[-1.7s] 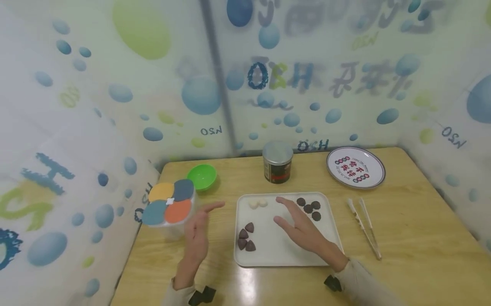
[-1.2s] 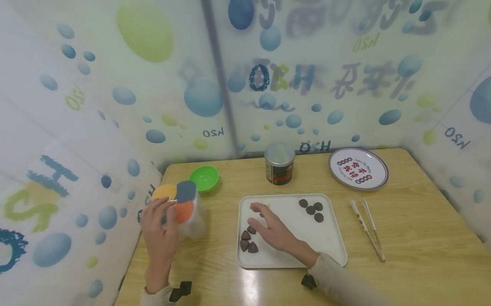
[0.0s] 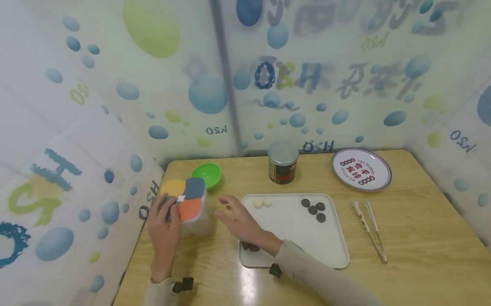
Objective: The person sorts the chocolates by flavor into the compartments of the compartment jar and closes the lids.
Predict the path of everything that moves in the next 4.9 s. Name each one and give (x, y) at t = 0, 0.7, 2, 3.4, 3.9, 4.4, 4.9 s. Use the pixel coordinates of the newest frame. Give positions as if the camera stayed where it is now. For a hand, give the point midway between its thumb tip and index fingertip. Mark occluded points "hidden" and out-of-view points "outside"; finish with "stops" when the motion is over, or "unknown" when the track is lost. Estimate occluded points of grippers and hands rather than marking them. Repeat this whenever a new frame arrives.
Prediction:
compartment jar with four colored lids: (187, 207) (198, 205) stops
white tongs: (371, 230) (371, 230) (371, 230) (370, 225) (371, 220) (350, 225) (340, 226)
left hand: (171, 202) (186, 202) (183, 199) stops
right hand: (213, 205) (207, 205) (250, 203) (369, 233) (373, 227) (347, 231) (341, 233)

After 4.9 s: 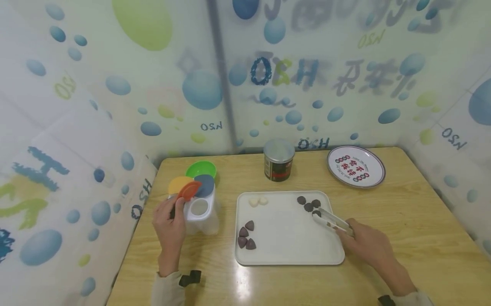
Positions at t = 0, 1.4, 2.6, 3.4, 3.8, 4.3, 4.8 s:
white tongs: (337, 224) (332, 222) (321, 214) (245, 203) (221, 205) (219, 205) (252, 205)
round dark chocolate: (316, 214) (313, 213) (299, 205) (224, 200) (200, 203) hidden hidden
right hand: (337, 230) (331, 228) (321, 218) (249, 213) (225, 214) (224, 213) (251, 212)

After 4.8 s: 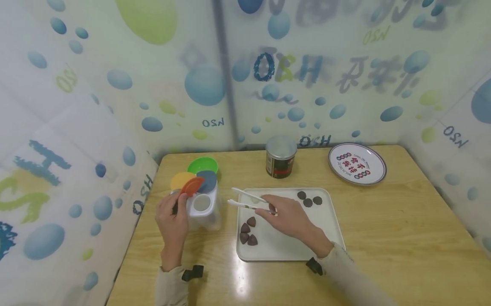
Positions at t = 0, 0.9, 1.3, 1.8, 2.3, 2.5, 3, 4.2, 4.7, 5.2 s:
white tongs: (255, 202) (338, 203) (339, 205) (336, 206) (338, 203) (334, 201) (315, 197) (225, 198) (225, 200) (251, 198)
round dark chocolate: (318, 201) (318, 201) (318, 201) (317, 199) (319, 197) (313, 193) (292, 190) (202, 195) hidden hidden
right hand: (254, 209) (336, 208) (339, 211) (335, 211) (339, 207) (335, 205) (315, 202) (226, 203) (227, 205) (251, 203)

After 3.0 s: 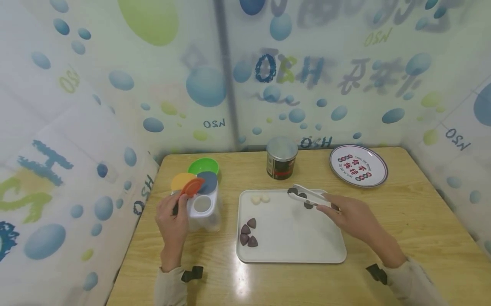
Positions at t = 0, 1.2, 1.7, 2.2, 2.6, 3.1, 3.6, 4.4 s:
white tongs: (315, 199) (226, 199) (226, 201) (252, 199) (294, 199) (325, 207) (327, 212) (324, 213)
round dark chocolate: (292, 191) (202, 197) hidden hidden hidden hidden hidden hidden
right hand: (315, 204) (227, 204) (228, 206) (252, 204) (290, 203) (324, 211) (327, 215) (326, 217)

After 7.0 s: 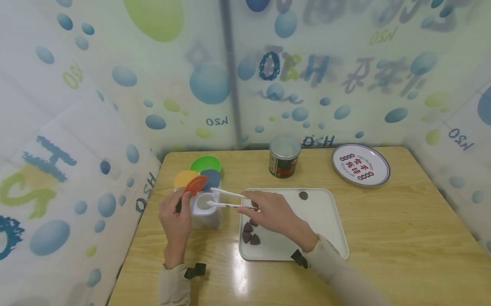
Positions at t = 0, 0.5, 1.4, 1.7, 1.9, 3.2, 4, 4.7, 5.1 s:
white tongs: (234, 201) (287, 195) (320, 202) (319, 202) (319, 202) (321, 201) (319, 205) (295, 194) (246, 195)
round dark chocolate: (303, 196) (303, 196) (303, 196) (303, 196) (303, 196) (303, 196) (305, 199) (277, 187) (228, 191)
right hand: (236, 205) (286, 200) (320, 209) (319, 208) (320, 207) (320, 203) (319, 208) (292, 198) (246, 200)

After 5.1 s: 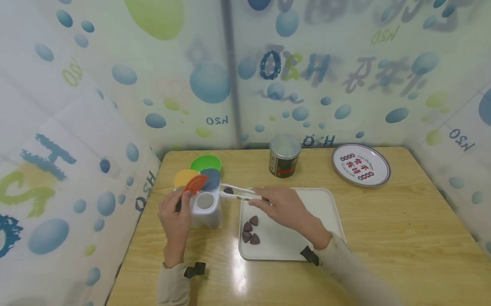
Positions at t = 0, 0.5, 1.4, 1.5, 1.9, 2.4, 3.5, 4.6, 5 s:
white tongs: (246, 195) (218, 201) (305, 194) (318, 198) (364, 213) (378, 218) hidden (377, 230) (377, 230)
round dark chocolate: (228, 190) (205, 202) hidden hidden hidden hidden hidden hidden hidden
left hand: (184, 190) (184, 191) (184, 190) (184, 190) (184, 191) (184, 191) (188, 196) (187, 200) (169, 199)
right hand: (246, 200) (224, 209) (303, 199) (316, 201) (363, 218) (378, 226) unknown

